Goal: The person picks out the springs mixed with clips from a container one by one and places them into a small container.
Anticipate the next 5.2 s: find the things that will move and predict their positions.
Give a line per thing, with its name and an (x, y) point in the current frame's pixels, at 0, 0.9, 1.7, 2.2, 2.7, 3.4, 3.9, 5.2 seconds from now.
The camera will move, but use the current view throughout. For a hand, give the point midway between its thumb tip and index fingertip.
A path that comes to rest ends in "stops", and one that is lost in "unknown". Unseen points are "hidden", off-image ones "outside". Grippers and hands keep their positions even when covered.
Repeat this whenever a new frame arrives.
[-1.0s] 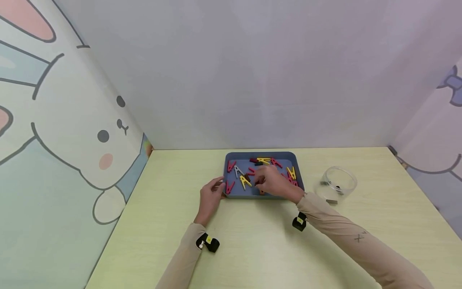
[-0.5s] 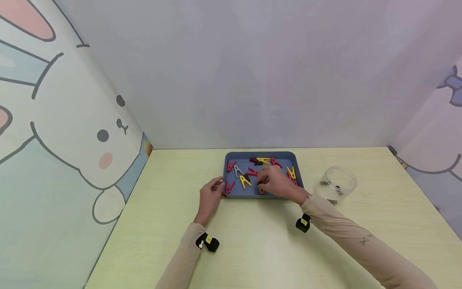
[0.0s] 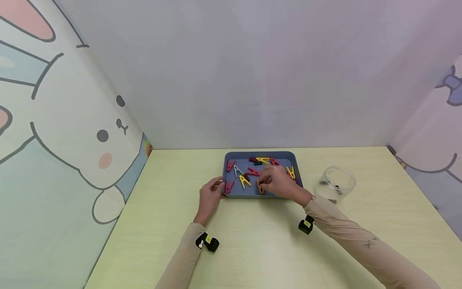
small dark metal spring: (260, 185) (264, 183) (272, 182) (275, 181) (278, 181) (282, 181) (287, 182) (302, 182)
right hand: (259, 186) (264, 187) (272, 187) (276, 186) (279, 186) (283, 185) (288, 187) (305, 187)

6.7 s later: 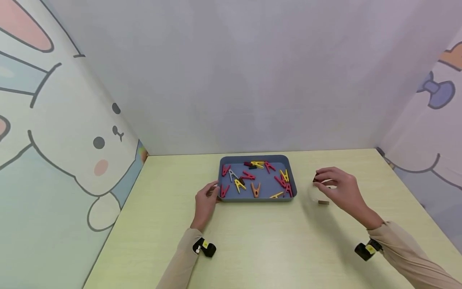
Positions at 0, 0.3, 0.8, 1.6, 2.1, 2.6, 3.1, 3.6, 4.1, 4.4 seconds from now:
small dark metal spring: (315, 179) (317, 179) (321, 177) (324, 178) (325, 177) (322, 198) stops
right hand: (318, 185) (322, 184) (325, 181) (328, 182) (329, 180) (327, 178) (318, 174) (306, 174) (295, 174) (289, 173)

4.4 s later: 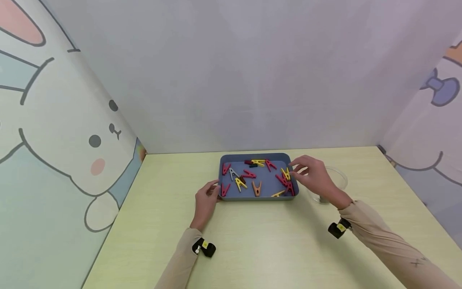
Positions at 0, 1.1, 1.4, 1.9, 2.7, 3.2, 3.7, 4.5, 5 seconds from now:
right hand: (292, 172) (279, 173) (275, 174) (268, 175) (260, 178) (255, 178) (249, 180) (245, 178) (242, 180)

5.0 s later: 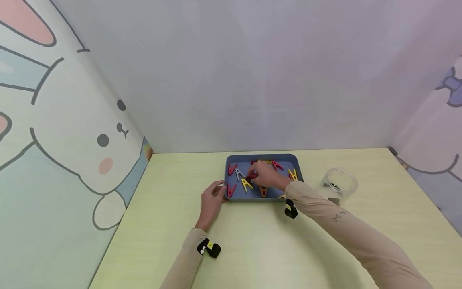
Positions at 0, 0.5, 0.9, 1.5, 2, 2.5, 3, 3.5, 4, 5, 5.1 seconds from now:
small dark metal spring: (248, 180) (248, 179) (248, 178) (248, 179) (251, 179) (254, 179) (257, 181) (262, 181) (266, 183) (270, 184) (271, 185)
right hand: (249, 180) (247, 182) (247, 182) (247, 183) (249, 182) (252, 183) (256, 185) (261, 185) (265, 187) (270, 189) (271, 189)

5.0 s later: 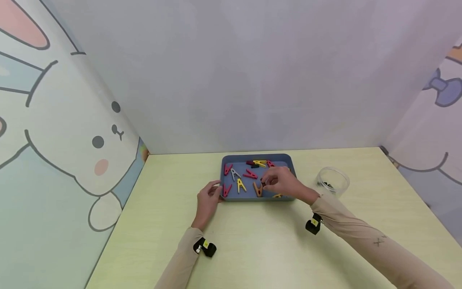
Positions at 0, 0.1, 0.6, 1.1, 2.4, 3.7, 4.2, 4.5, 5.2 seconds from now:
small dark metal spring: (263, 184) (264, 185) (269, 185) (275, 185) (285, 185) (308, 181) (318, 178) (323, 178) (331, 177)
right hand: (264, 188) (264, 188) (269, 190) (276, 191) (287, 190) (309, 187) (320, 185) (326, 184) (333, 182)

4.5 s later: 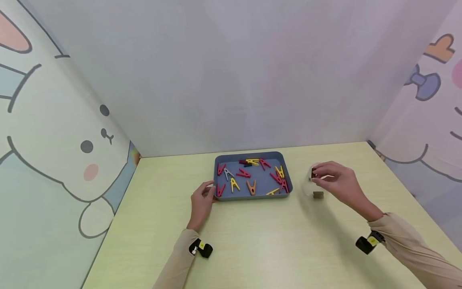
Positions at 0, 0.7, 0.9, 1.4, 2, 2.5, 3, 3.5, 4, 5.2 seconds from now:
small dark metal spring: (313, 173) (321, 172) (322, 172) (323, 172) (320, 177) (305, 186) (305, 186) (305, 186) (305, 186) hidden
right hand: (317, 179) (323, 177) (324, 177) (325, 177) (325, 178) (324, 175) (317, 171) (305, 165) (293, 163) (269, 160)

